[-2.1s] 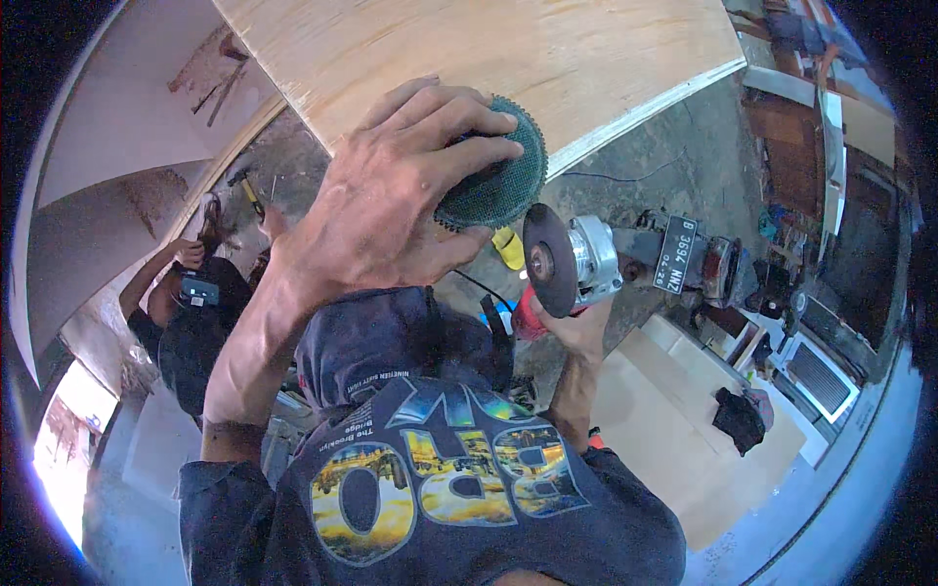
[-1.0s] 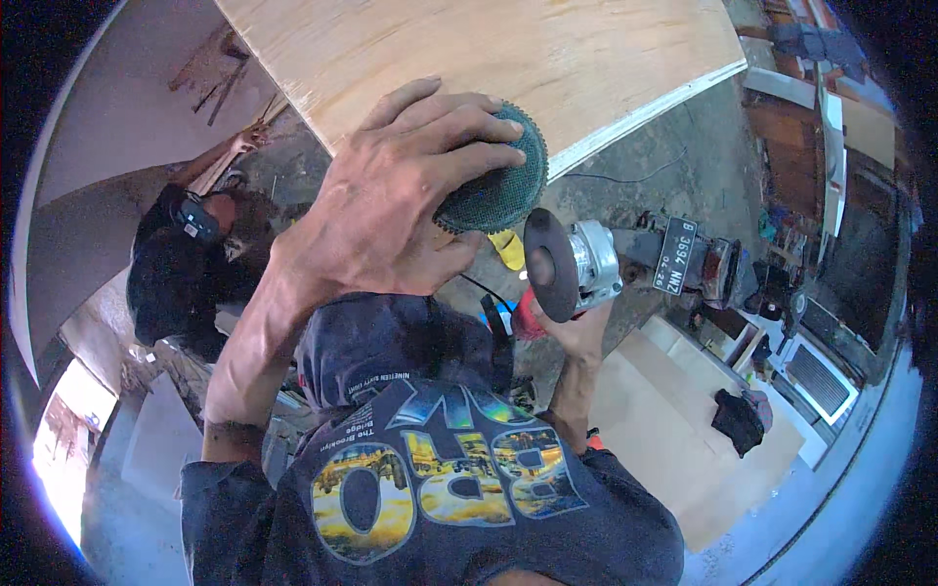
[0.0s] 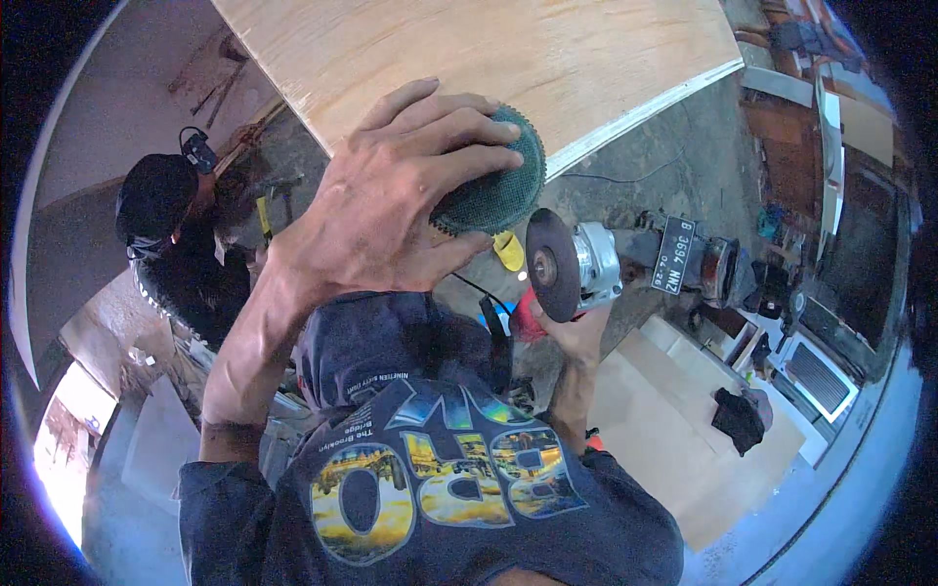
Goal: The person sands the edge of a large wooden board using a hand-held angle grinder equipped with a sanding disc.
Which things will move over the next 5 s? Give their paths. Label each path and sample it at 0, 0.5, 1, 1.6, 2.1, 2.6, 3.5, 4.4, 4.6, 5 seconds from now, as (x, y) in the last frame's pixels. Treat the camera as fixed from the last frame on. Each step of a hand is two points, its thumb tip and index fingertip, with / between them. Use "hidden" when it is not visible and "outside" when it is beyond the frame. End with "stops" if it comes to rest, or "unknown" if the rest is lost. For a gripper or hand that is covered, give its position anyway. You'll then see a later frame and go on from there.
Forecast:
red angle grinder: (567, 275) (568, 274) (566, 273) (564, 276) (580, 289) (576, 314) (570, 328) (577, 321) (573, 320) (570, 316)
dark green toothed disc with yellow label: (485, 168) (489, 162) (489, 163) (497, 162) (500, 166) (507, 165) (507, 165) (643, 245) (699, 334) (715, 484)
left hand: (457, 232)/(517, 156) (460, 230)/(518, 155) (461, 228)/(522, 157) (464, 230)/(518, 158) (460, 232)/(507, 143) (476, 395)/(498, 335) (510, 161)/(451, 18) (611, 274)/(598, 120) (648, 365)/(645, 138) (673, 492)/(747, 301)
right hand: (528, 306)/(571, 248) (531, 309)/(571, 243) (522, 307)/(571, 241) (522, 302)/(575, 255) (582, 288)/(599, 263) (603, 316)/(590, 280) (595, 331)/(581, 297) (592, 321)/(586, 291) (591, 321)/(583, 290) (585, 325)/(586, 277)

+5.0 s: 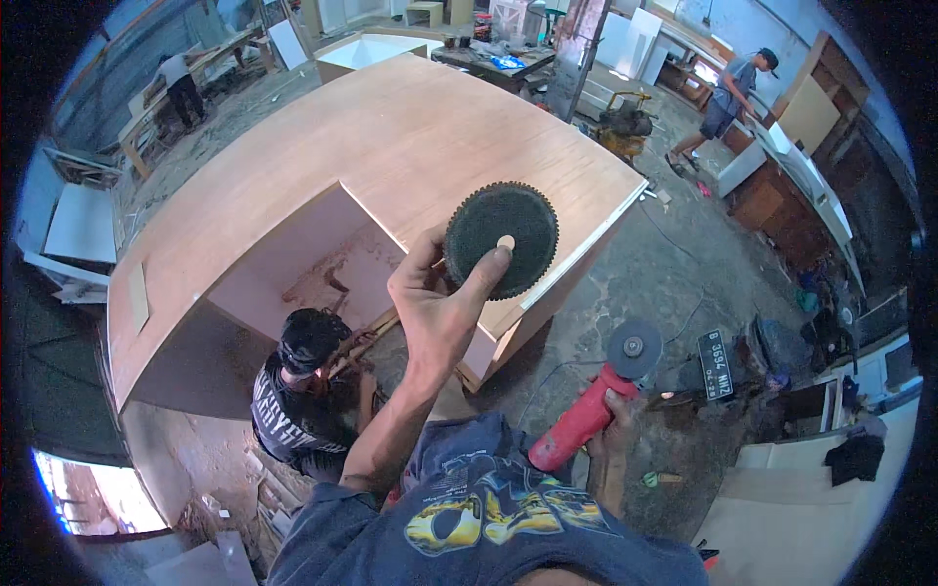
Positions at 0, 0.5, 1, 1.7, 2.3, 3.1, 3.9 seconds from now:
dark green toothed disc with yellow label: (503, 240) (505, 253) (506, 258) (499, 295) (505, 307) (507, 312) (494, 290)
left hand: (503, 250)/(481, 221) (502, 264)/(489, 239) (495, 278)/(494, 255) (492, 307)/(486, 284) (496, 317)/(489, 291) (503, 307)/(491, 280) (458, 293)/(480, 266)
right hand: (608, 396)/(603, 373) (612, 395)/(602, 374) (608, 403)/(603, 378) (596, 400)/(592, 376) (595, 404)/(597, 377) (595, 410)/(593, 382) (592, 399)/(587, 379)

